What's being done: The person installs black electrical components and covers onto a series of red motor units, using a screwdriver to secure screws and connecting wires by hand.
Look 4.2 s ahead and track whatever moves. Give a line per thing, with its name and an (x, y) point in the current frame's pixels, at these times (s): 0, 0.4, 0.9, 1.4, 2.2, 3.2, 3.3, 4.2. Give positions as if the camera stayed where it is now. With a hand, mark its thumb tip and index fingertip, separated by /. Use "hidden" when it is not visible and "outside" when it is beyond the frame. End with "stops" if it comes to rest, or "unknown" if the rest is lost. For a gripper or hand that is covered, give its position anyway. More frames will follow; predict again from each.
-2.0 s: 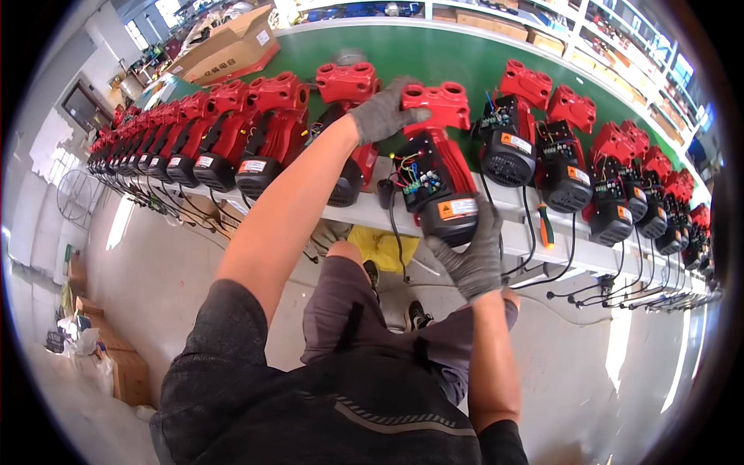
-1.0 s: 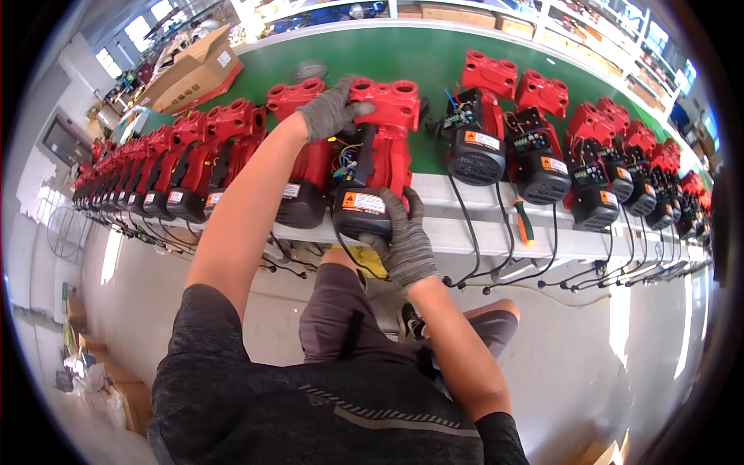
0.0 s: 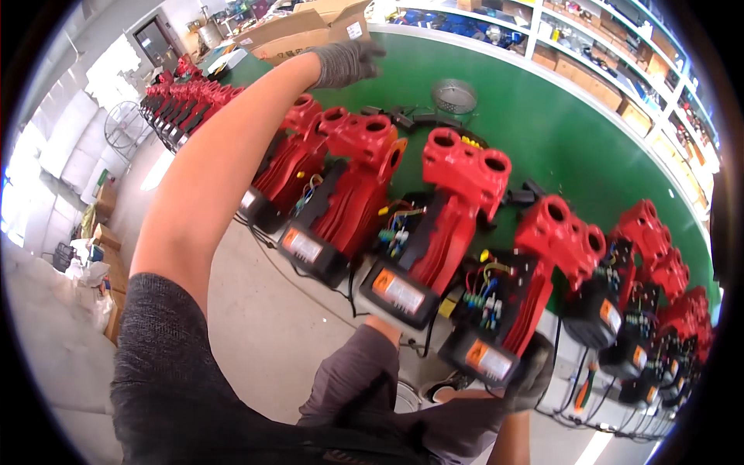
bunch of black capacitors: (416, 119) (391, 127) (437, 152) (505, 200) (509, 210) (595, 217) (604, 224) (655, 220)
black capacitor: hidden hidden (437, 93) (437, 93) (457, 102) hidden hidden hidden
bunch of black capacitors: (525, 194) (525, 194) (525, 194) (525, 194) (525, 194) (525, 194) (525, 194) (542, 236)
left hand: (381, 66)/(382, 51) (402, 100)/(377, 97) (450, 143)/(436, 130) (531, 192)/(521, 170) (443, 135)/(429, 120) (575, 235)/(599, 215) (589, 234)/(609, 222) (507, 239)/(542, 227)
right hand: (544, 350)/(530, 334) (501, 372)/(507, 359) (503, 349)/(506, 342) (495, 350)/(500, 342) (493, 354)/(499, 345) (483, 349)/(495, 336) (483, 349)/(496, 335) (492, 350)/(499, 339)

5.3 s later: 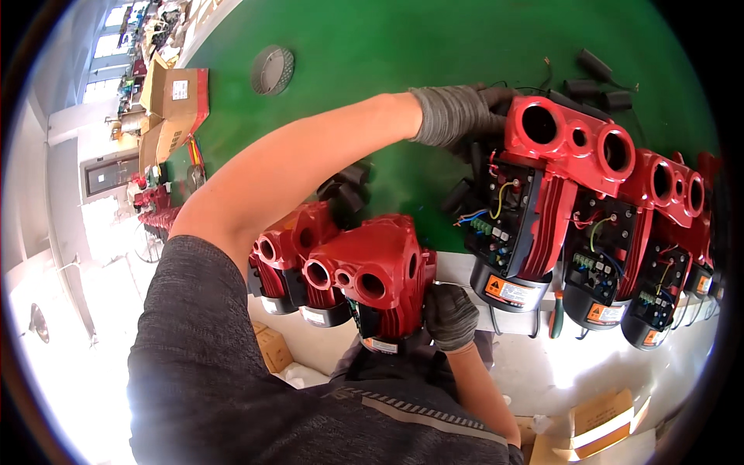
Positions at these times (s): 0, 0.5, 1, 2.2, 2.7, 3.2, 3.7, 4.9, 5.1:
bunch of black capacitors: (494, 116) (518, 97) (549, 86) (558, 73) (558, 73) (558, 73) hidden hidden hidden
small bunch of black capacitors: (349, 186) (349, 186) (349, 186) (357, 199) (367, 180) (433, 162) (450, 168) stops
left hand: (474, 155)/(528, 131) (479, 163)/(533, 116) (511, 99)/(553, 94) (357, 184)/(386, 180) (358, 187)/(375, 178) (407, 164)/(430, 139) (345, 157)/(359, 144) (320, 117)/(322, 107) (340, 112)/(343, 98)
right hand: (434, 296)/(434, 287) (434, 299)/(434, 287) (429, 299)/(430, 290) (433, 298)/(432, 288) (430, 297)/(432, 286) (430, 299)/(432, 289) (431, 302)/(431, 293) (515, 327)/(524, 326) (518, 309)/(527, 303)

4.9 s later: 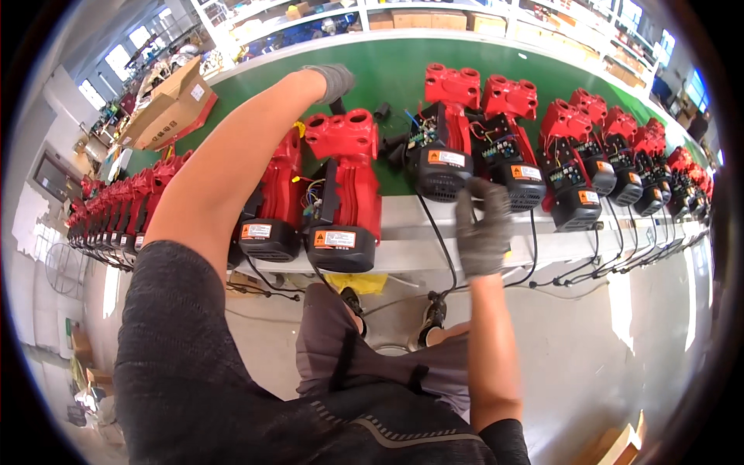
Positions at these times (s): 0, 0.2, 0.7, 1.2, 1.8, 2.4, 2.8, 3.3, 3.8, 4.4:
red pump motor unit: (445, 134) (445, 134) (445, 134) (445, 134) (432, 130) (444, 156) (448, 162) (455, 194) (445, 218) (452, 220)
red pump motor unit: (509, 142) (509, 142) (509, 142) (509, 142) (509, 142) (508, 139) (506, 135) (526, 150) stops
orange and green screwdriver: (499, 226) (499, 226) (509, 236) (518, 246) (497, 227) (525, 186) (534, 175) (525, 224) (525, 241) (558, 302)
left hand: (327, 93)/(329, 91) (328, 112)/(330, 109) (401, 77)/(405, 60) (400, 127)/(393, 142) (389, 123)/(399, 129) (408, 154)/(408, 164) (416, 163)/(421, 174) (441, 207)/(444, 202) (459, 234)/(453, 221) (412, 303)/(414, 291)
right hand: (466, 193)/(471, 185) (464, 227)/(469, 219) (502, 242)/(502, 217) (506, 257)/(509, 248) (487, 230)/(488, 222) (500, 195)/(541, 166) (506, 186)/(541, 156) (494, 228)/(522, 209) (516, 227)/(518, 218) (564, 284)/(557, 275)

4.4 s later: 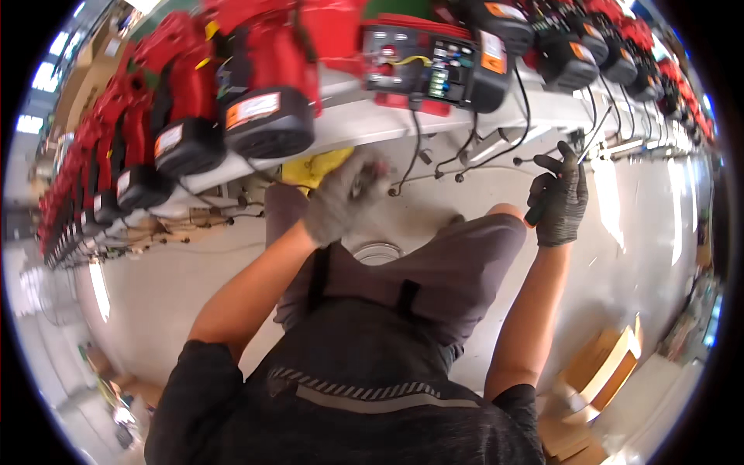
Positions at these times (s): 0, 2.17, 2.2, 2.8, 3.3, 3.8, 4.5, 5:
orange and green screwdriver: (564, 177) (594, 92) (607, 70) outside (557, 151) (506, 106) (518, 131) (500, 114)
left hand: (385, 186)/(384, 170) (526, 158)/(530, 104) (543, 145)/(545, 81) (407, 180)/(422, 155) (439, 76)/(441, 58) (446, 86)/(447, 71) (453, 97)/(459, 82) (453, 96)/(459, 85)
right hand: (573, 153)/(559, 144) (549, 103)/(549, 102) (571, 76)/(569, 75) outside (556, 146)/(549, 126) (465, 92)/(474, 72) (495, 100)/(489, 114) (469, 101)/(472, 102)

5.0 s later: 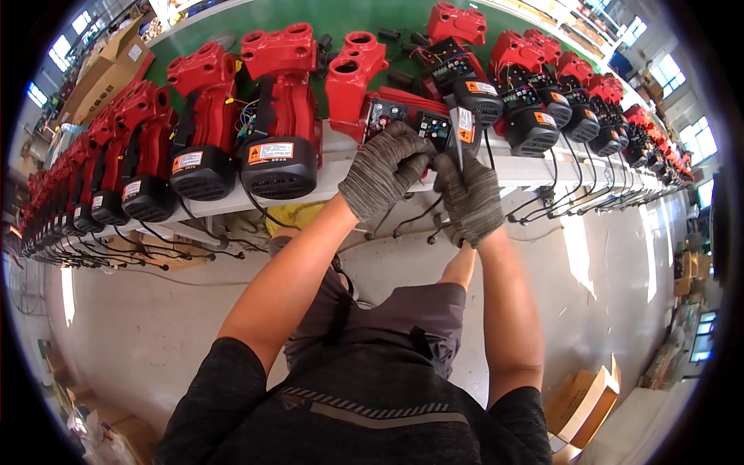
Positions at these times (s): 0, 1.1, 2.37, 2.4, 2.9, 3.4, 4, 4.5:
orange and green screwdriver: (462, 172) (447, 191) (456, 195) (452, 198) (453, 209) (448, 190) (450, 185) (461, 209)
left hand: (423, 157)/(429, 148) (419, 160)/(429, 151) (420, 162)/(429, 153) (420, 163)/(428, 153) (418, 159)/(426, 150) (417, 159)/(427, 149) (417, 160)/(423, 149) (403, 153)/(405, 140)
right hand: (435, 161)/(439, 163) (439, 176)/(442, 161) (446, 173)/(444, 176) (442, 175)/(446, 170) (444, 165)/(434, 185) (448, 173)/(442, 158) (431, 167)/(438, 157) (459, 163)/(448, 179)

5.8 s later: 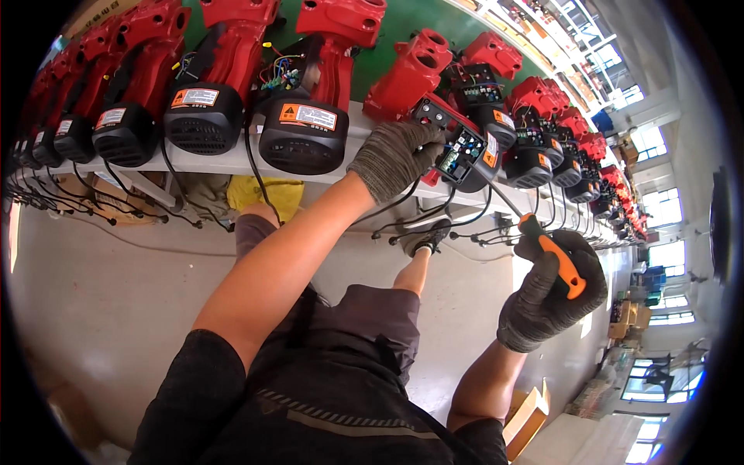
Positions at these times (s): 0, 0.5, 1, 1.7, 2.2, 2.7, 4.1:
orange and green screwdriver: (532, 230) (524, 223) (526, 224) (515, 221) (505, 219) (498, 226) hidden
left hand: (437, 151)/(439, 143) (439, 152)/(442, 142) (441, 151)/(442, 146) (453, 154)/(456, 142) (451, 148)/(452, 138) (445, 149)/(448, 138) (220, 346)/(220, 336)
right hand: (551, 252)/(585, 252) (537, 243)/(575, 243) (530, 241)/(570, 242) (508, 198)/(529, 193) (503, 216)/(508, 197) (497, 223)/(507, 199) (425, 270)/(423, 261)

